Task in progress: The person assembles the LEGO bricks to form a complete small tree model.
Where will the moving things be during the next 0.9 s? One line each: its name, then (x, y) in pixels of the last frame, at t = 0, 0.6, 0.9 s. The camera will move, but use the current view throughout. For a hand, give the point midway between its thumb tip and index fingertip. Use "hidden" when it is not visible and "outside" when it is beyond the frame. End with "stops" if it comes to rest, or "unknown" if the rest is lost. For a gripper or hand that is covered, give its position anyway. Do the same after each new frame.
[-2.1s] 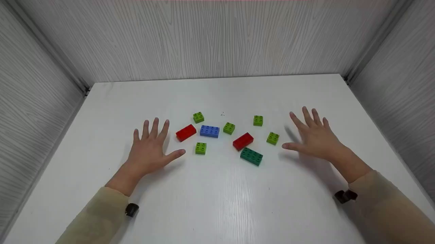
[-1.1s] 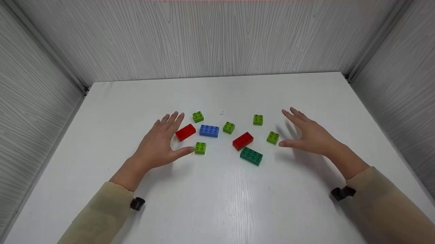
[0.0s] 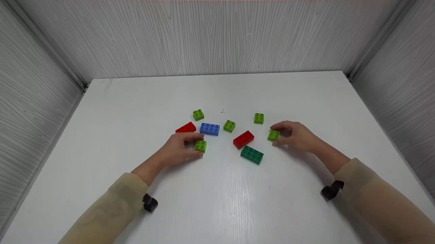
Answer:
small lime green brick: hidden (216, 157) (228, 166)
small lime green brick: hidden (271, 132) (260, 140)

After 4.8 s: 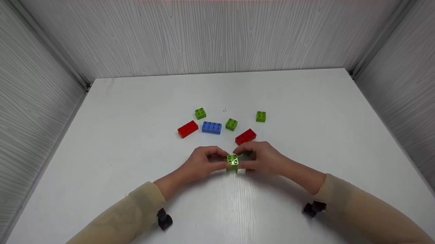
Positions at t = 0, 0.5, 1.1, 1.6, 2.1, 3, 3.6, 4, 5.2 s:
small lime green brick: (261, 117) (261, 117) (261, 117) (260, 116) (263, 115) (248, 139) (237, 155) (234, 158) (232, 158)
right hand: (233, 157) (253, 118) (259, 107) (257, 112) (260, 110) (245, 135) (234, 152) stops

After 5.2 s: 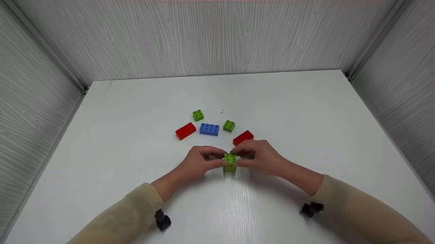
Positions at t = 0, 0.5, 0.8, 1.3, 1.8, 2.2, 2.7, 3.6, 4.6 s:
left hand: (224, 154) (225, 156) (225, 157) (225, 157) (223, 154) (207, 128) (194, 102) (192, 108) (187, 122)

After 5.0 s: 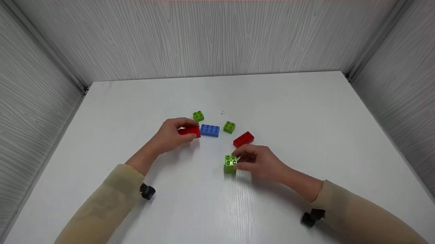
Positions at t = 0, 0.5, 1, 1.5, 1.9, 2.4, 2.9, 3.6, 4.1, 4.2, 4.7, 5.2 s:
long red brick: hidden (209, 148) (216, 155) (220, 158) stops

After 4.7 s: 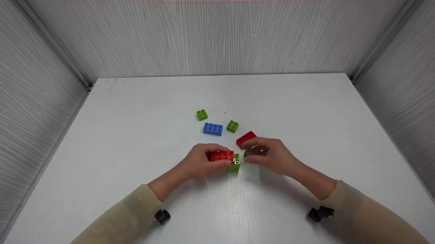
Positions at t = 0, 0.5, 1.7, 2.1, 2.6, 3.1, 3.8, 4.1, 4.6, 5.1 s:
long dark green brick: (250, 153) (250, 153) (259, 153) (255, 154) (249, 155) stops
right hand: (241, 151) (253, 144) (250, 149) (246, 151) (240, 152) (238, 152) stops

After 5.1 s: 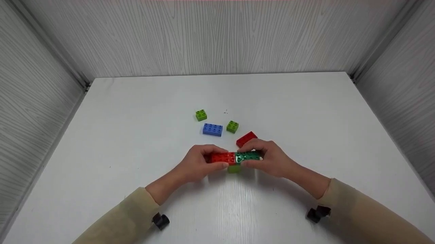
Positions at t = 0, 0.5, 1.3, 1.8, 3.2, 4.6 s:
long red brick: (246, 138) (246, 138) (246, 138) (246, 141) (245, 149) (243, 154)
right hand: (237, 155) (237, 155) (250, 128) (245, 134) (244, 145) (241, 150)

